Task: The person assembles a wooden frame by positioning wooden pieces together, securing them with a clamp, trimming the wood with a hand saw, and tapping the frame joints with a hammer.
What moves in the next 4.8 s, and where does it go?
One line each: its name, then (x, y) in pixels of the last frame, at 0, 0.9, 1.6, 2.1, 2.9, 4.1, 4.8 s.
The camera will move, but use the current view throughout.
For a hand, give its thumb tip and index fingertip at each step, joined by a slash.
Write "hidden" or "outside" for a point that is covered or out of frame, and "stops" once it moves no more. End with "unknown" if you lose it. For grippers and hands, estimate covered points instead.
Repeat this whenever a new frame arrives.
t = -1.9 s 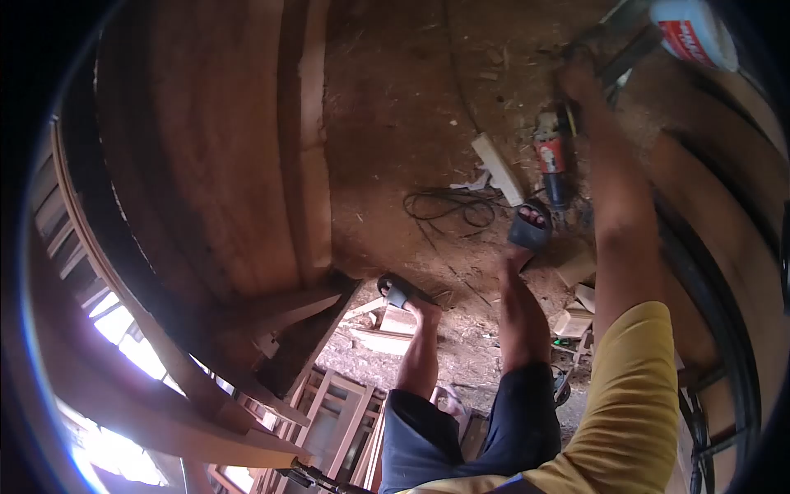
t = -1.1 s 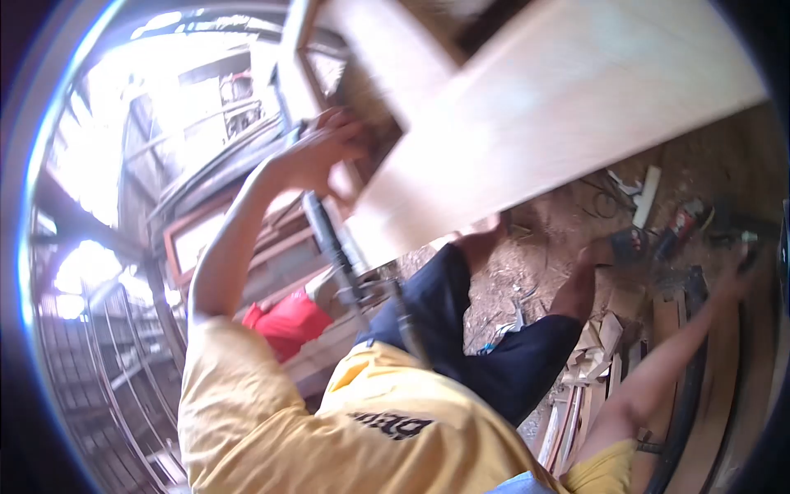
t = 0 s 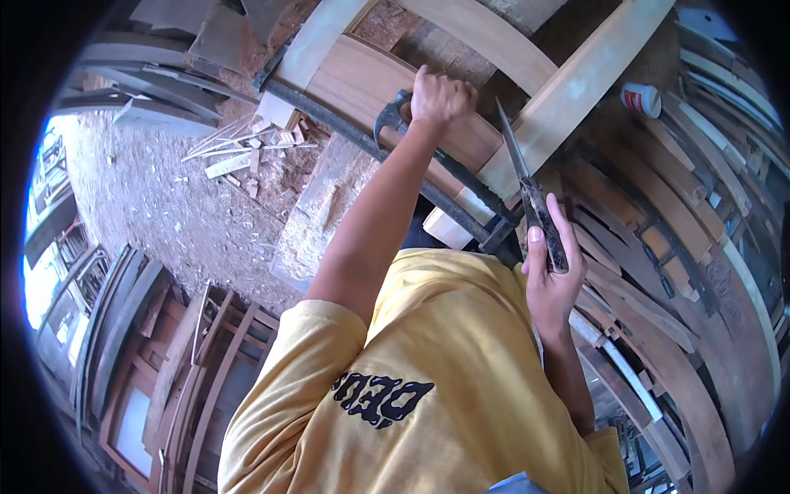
hand saw: (526, 183) (507, 128) (493, 113) (521, 149) (640, 214) (555, 213) (572, 163)
left hand: (471, 88)/(452, 103) (470, 90)/(455, 105) (471, 93)/(458, 108) (471, 92)/(456, 105) (503, 179)/(507, 147) (471, 115)/(471, 99) (449, 147)/(412, 127)
right hand: (539, 231)/(553, 197) (523, 157)/(530, 143) (512, 108)/(513, 107) (554, 178)/(560, 156) (667, 291)/(677, 256) (575, 268)/(582, 237) (597, 225)/(604, 195)

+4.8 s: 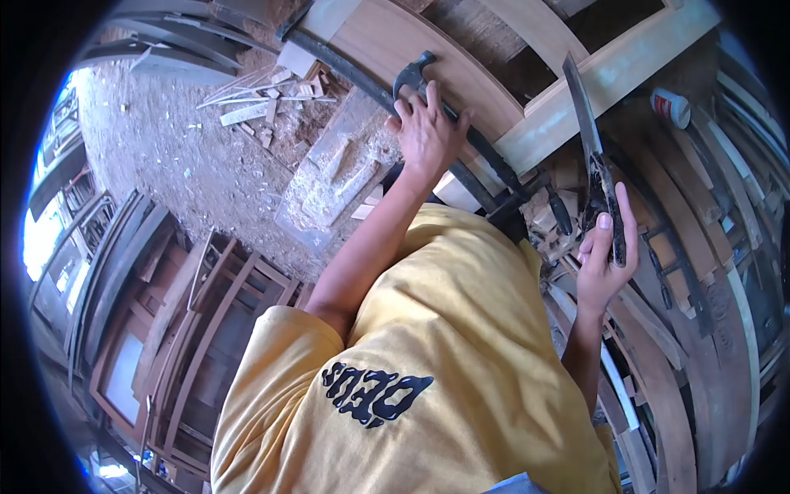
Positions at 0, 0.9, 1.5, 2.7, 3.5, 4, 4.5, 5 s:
hand saw: (592, 148) (620, 176) (635, 220) (312, 168) (299, 165) (299, 173) (310, 182) (310, 182)
long metal bar clamp: (385, 99) (385, 99) (385, 99) (408, 96) stops
left hand: (469, 113)/(434, 89) (513, 147)/(524, 117) (491, 165)/(485, 140) (333, 201)/(316, 200) (323, 185)/(287, 180) (352, 181)/(325, 165) (401, 142)/(402, 134) (411, 106)/(410, 116)
right hand: (609, 215)/(620, 186) (625, 245)/(641, 215) (627, 280)/(649, 256) (536, 198)/(548, 188) (547, 195)/(560, 193) (546, 205)/(556, 202) (550, 203)/(566, 197) (533, 194)/(542, 192)

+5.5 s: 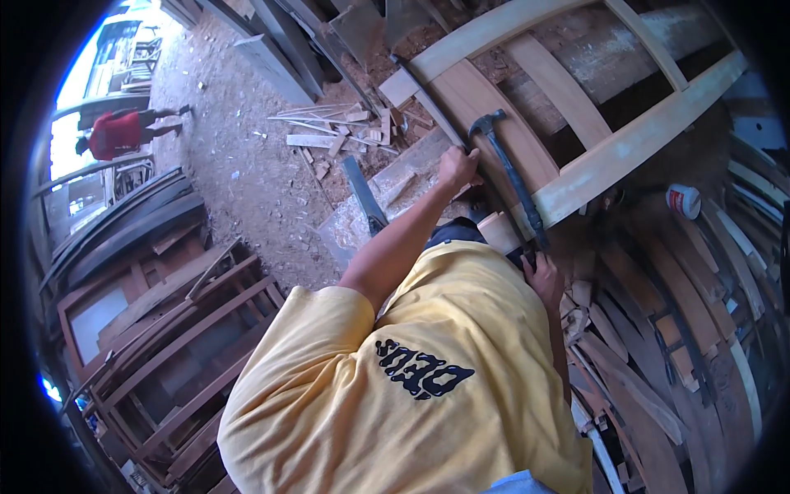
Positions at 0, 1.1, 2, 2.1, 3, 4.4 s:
long metal bar clamp: (459, 146) (514, 160) (604, 111) (612, 87) (627, 70) (625, 73)
left hand: (476, 150)/(472, 166) (537, 190)/(534, 196) (609, 92)/(612, 103) (612, 65)/(614, 76) outside outside
right hand: (524, 256)/(536, 260) (599, 301)/(585, 305) (666, 236)/(663, 236) (673, 202)/(670, 203) (682, 161)/(678, 161) (697, 144)/(701, 149)

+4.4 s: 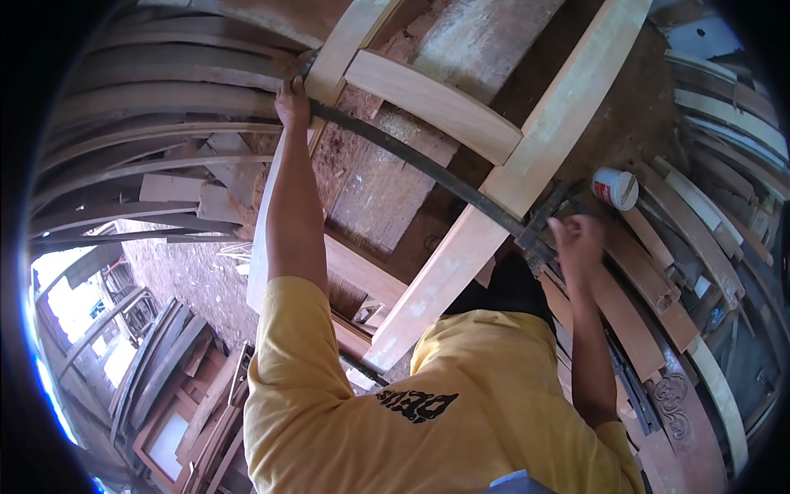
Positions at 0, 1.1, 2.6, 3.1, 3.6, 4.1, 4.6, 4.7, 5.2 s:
hand saw: (292, 359) (292, 359) (292, 359) (292, 359) (292, 359) (296, 347) (293, 364) (296, 368) (310, 338)
long metal bar clamp: (426, 164) (424, 165) (418, 162) (426, 142) (447, 85) (450, 128) (402, 149) stops
claw hammer: (362, 368) (362, 368) (362, 368) (362, 368) (362, 368) (362, 368) (362, 368) (362, 368) (336, 332)
left hand: (299, 77)/(296, 79) (300, 77)/(293, 80) (513, 157)/(478, 143) (483, 165)/(443, 149) (316, 366)/(311, 373) (318, 368)/(317, 376) (313, 378)/(318, 375) (315, 380)/(319, 376) (329, 367)/(335, 364)
right hand: (546, 232)/(562, 225) (602, 221)/(591, 229) (577, 236)/(573, 229) (563, 212)/(581, 197) (586, 207)/(582, 196) (523, 205)/(550, 182) (348, 352)/(339, 341) (345, 378)/(334, 362) (337, 346)/(334, 341)

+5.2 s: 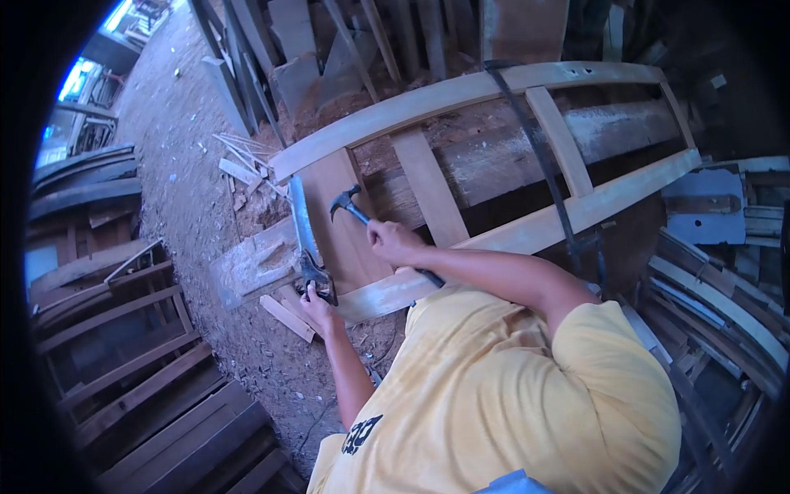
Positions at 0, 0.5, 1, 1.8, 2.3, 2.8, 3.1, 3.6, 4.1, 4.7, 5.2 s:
hand saw: (306, 241) (331, 227) stops
claw hammer: (383, 235) (575, 179) (623, 174) (564, 130) (555, 130) (559, 122) (562, 124) (554, 133) (558, 129) (576, 105) (571, 101)
left hand: (306, 283)/(312, 285) (409, 204)/(398, 205) (537, 96)/(532, 102) (493, 153)/(489, 144) (475, 172)/(475, 164) (498, 131)/(497, 126) (492, 92)/(515, 102) (493, 103)/(500, 111) (491, 105)/(498, 110) (504, 85)/(519, 91) (505, 88)/(518, 93)
right hand: (377, 247)/(376, 241) (574, 193)/(576, 185) (621, 173)/(620, 160) (561, 131)/(553, 106) (552, 132)/(543, 108) (553, 126)/(544, 101) (560, 128)/(551, 104) (546, 125)/(538, 115) (553, 129)/(547, 116) (574, 107)/(570, 91) (568, 98)/(564, 83)

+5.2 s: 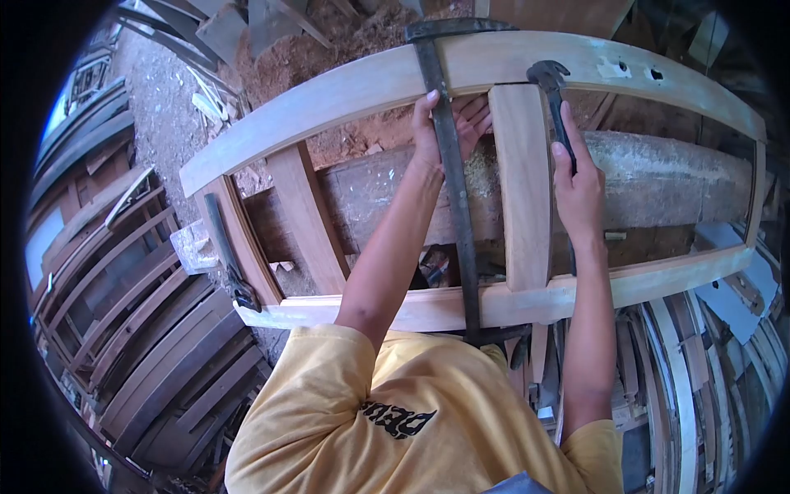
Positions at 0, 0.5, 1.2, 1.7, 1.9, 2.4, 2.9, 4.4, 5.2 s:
claw hammer: (567, 154) (596, 206) (589, 180) (595, 143) (595, 165) (527, 299) (506, 357) (545, 347) (534, 336)
left hand: (431, 91)/(484, 85) (439, 96)/(485, 89) (434, 106)/(478, 96) (435, 107)/(479, 88) (436, 106)/(480, 87) (434, 103)/(472, 87) (446, 168)/(459, 162) (477, 286)/(508, 268) (474, 280)/(508, 267)
right hand: (564, 144)/(573, 106) (606, 179)/(604, 156) (596, 167)/(588, 145) (592, 163)/(599, 132) (588, 182)/(599, 155) (526, 326)/(536, 297) (502, 369)/(512, 356) (535, 363)/(548, 343) (528, 347)/(541, 328)

